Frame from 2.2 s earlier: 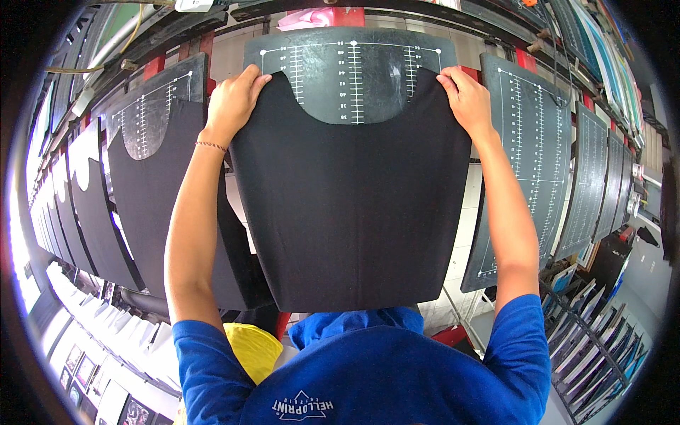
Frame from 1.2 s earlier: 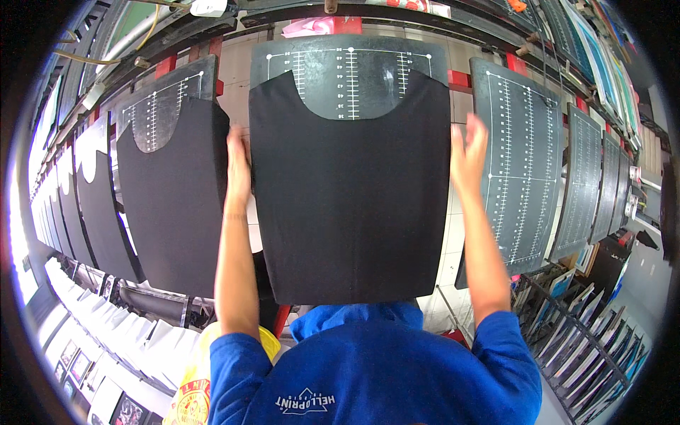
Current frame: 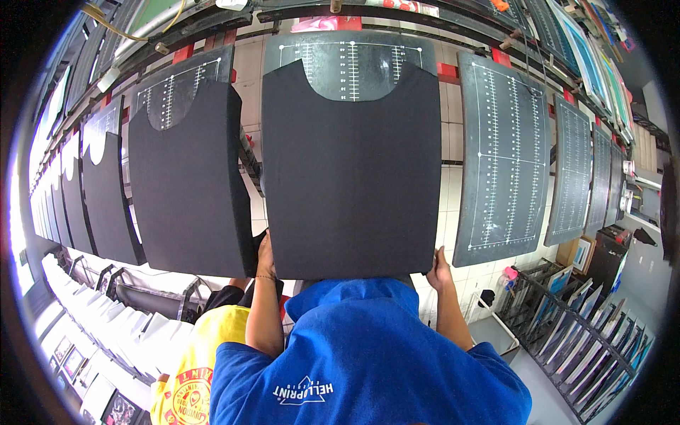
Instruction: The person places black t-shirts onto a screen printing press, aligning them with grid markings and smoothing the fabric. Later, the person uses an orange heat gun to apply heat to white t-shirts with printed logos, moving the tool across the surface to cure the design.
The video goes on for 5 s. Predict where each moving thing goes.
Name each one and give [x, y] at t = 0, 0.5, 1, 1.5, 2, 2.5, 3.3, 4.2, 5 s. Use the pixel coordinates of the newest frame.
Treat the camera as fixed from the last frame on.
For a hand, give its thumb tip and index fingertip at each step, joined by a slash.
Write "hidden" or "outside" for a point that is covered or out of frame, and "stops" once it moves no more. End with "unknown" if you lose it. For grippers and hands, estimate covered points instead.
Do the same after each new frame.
black t-shirt: [352, 186] [353, 185] [360, 178] [354, 179] [337, 191] stops
white printed t-shirt: hidden hidden hidden hidden hidden hidden [356, 387] [353, 385] [340, 370]
left hand: [270, 229]/[284, 227] [269, 229]/[284, 226] [269, 258]/[281, 254] [301, 290]/[278, 290] [363, 139]/[339, 114] [360, 223]/[332, 206] [401, 345]/[402, 334] [405, 377]/[404, 375] [401, 386]/[388, 383]
right hand: [441, 246]/[424, 242] [357, 241]/[353, 215] [335, 281]/[306, 264] [320, 295]/[293, 274] [384, 201]/[383, 165] [375, 131]/[378, 96] [362, 262]/[345, 258] [347, 229]/[336, 221] [345, 230]/[339, 221]

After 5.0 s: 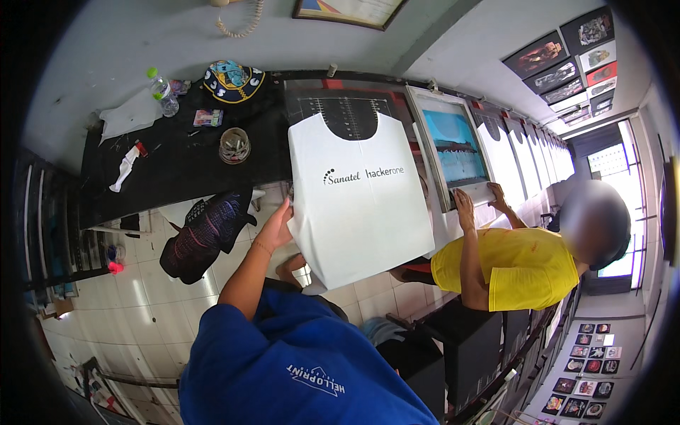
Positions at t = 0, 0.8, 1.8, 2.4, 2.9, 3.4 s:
white printed t-shirt: [359, 202] [358, 202] [355, 186] [355, 186] [355, 186] hidden
left hand: [288, 199]/[306, 200] [290, 196]/[306, 201] [300, 320]/[307, 315] [341, 362]/[343, 355] [383, 396]/[379, 392] outside
right hand: [387, 370]/[388, 369] [404, 373]/[420, 383] [395, 373]/[408, 382] [393, 372]/[403, 382] outside outside

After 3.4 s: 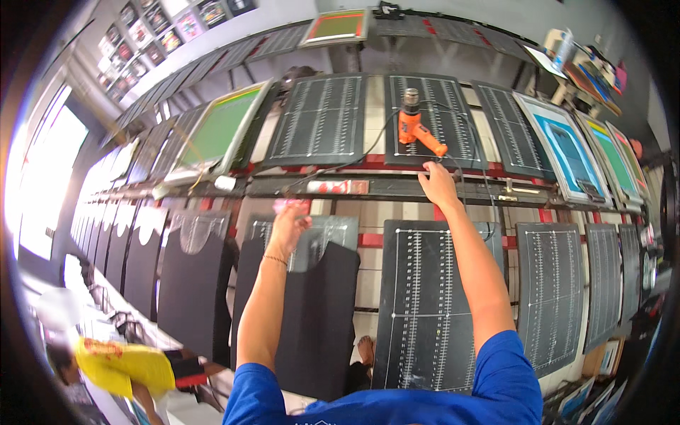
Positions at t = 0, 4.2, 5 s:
orange heat gun: [414, 126] outside hidden
right hand: [418, 175]/[424, 166] outside unknown

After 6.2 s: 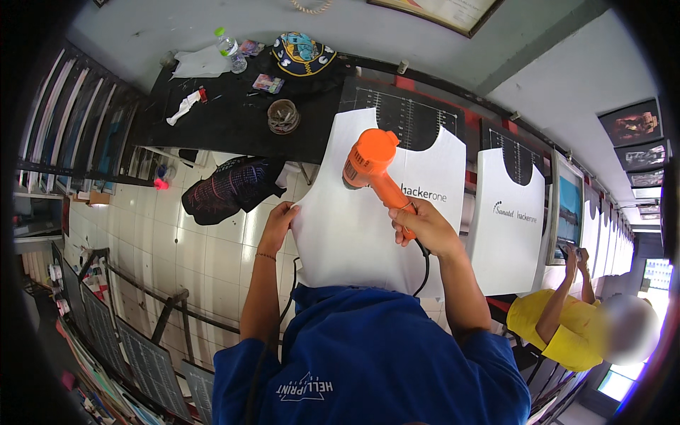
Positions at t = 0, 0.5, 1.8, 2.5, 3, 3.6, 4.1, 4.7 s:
orange heat gun: [376, 168] [381, 163] [380, 167] [392, 173] [405, 176] [432, 176] [432, 181] [449, 181]
left hand: [298, 206]/[300, 210] [292, 219]/[293, 216] [332, 229]/[315, 210] [332, 229]/[316, 210] [333, 229]/[315, 208] [362, 192]/[348, 166] [372, 206]/[361, 179] [381, 211]/[371, 185]
right hand: [390, 210]/[392, 218] [389, 208]/[390, 209] [388, 213]/[388, 213] [402, 218]/[403, 219] [412, 222]/[412, 222] [436, 220]/[433, 220] [439, 224]/[438, 227] [452, 224]/[449, 227]

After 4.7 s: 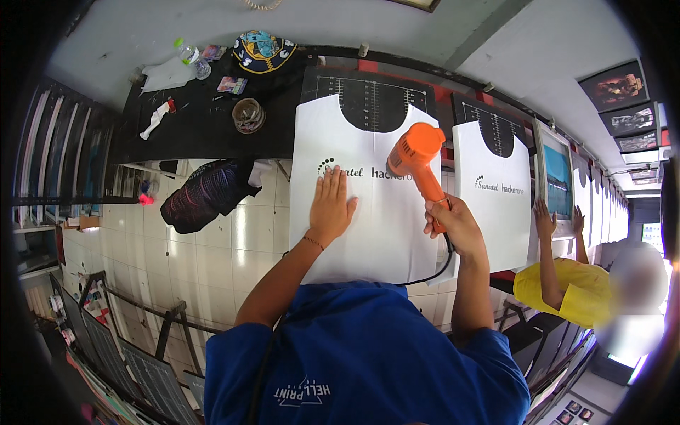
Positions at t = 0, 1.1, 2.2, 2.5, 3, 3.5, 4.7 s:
orange heat gun: [418, 158] [436, 163] [456, 170] [442, 164] [395, 157] [387, 163] [522, 171]
left hand: [354, 198]/[341, 173] [352, 185]/[332, 165] [348, 182]/[330, 162] [342, 181]/[322, 161] [353, 202]/[337, 180] [345, 239]/[324, 221] [370, 247]/[344, 247]
right hand: [425, 202]/[424, 206] [450, 206]/[446, 208] [465, 210]/[459, 213] [455, 206]/[449, 208] [415, 201]/[412, 203] [407, 209]/[405, 213] [528, 201]/[521, 205]

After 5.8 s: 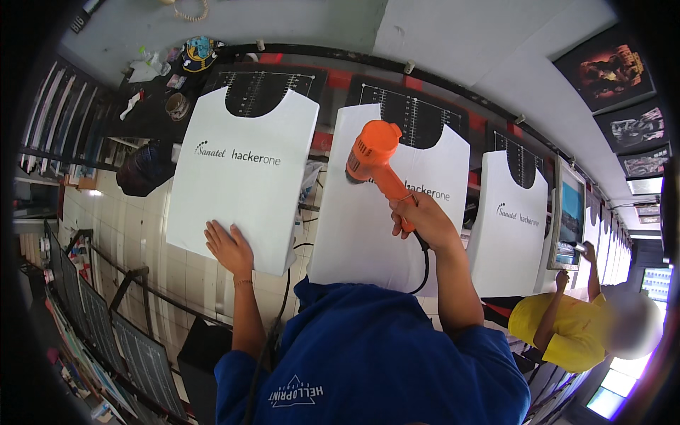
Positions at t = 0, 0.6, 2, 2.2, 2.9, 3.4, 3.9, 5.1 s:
orange heat gun: [375, 157] [392, 161] [442, 171] [442, 167] [448, 179] [460, 179] [468, 186] [485, 199]
left hand: [232, 227]/[213, 222] [449, 383]/[480, 376] [358, 214]/[347, 188] [366, 196]/[355, 170] [370, 199]/[361, 173] unknown
right hand: [388, 203]/[389, 208] [404, 209]/[404, 214] [443, 216]/[440, 221] [443, 215]/[440, 219] [453, 224]/[450, 226] [462, 224]/[458, 226] [469, 229]/[465, 232] [479, 240]/[473, 242]

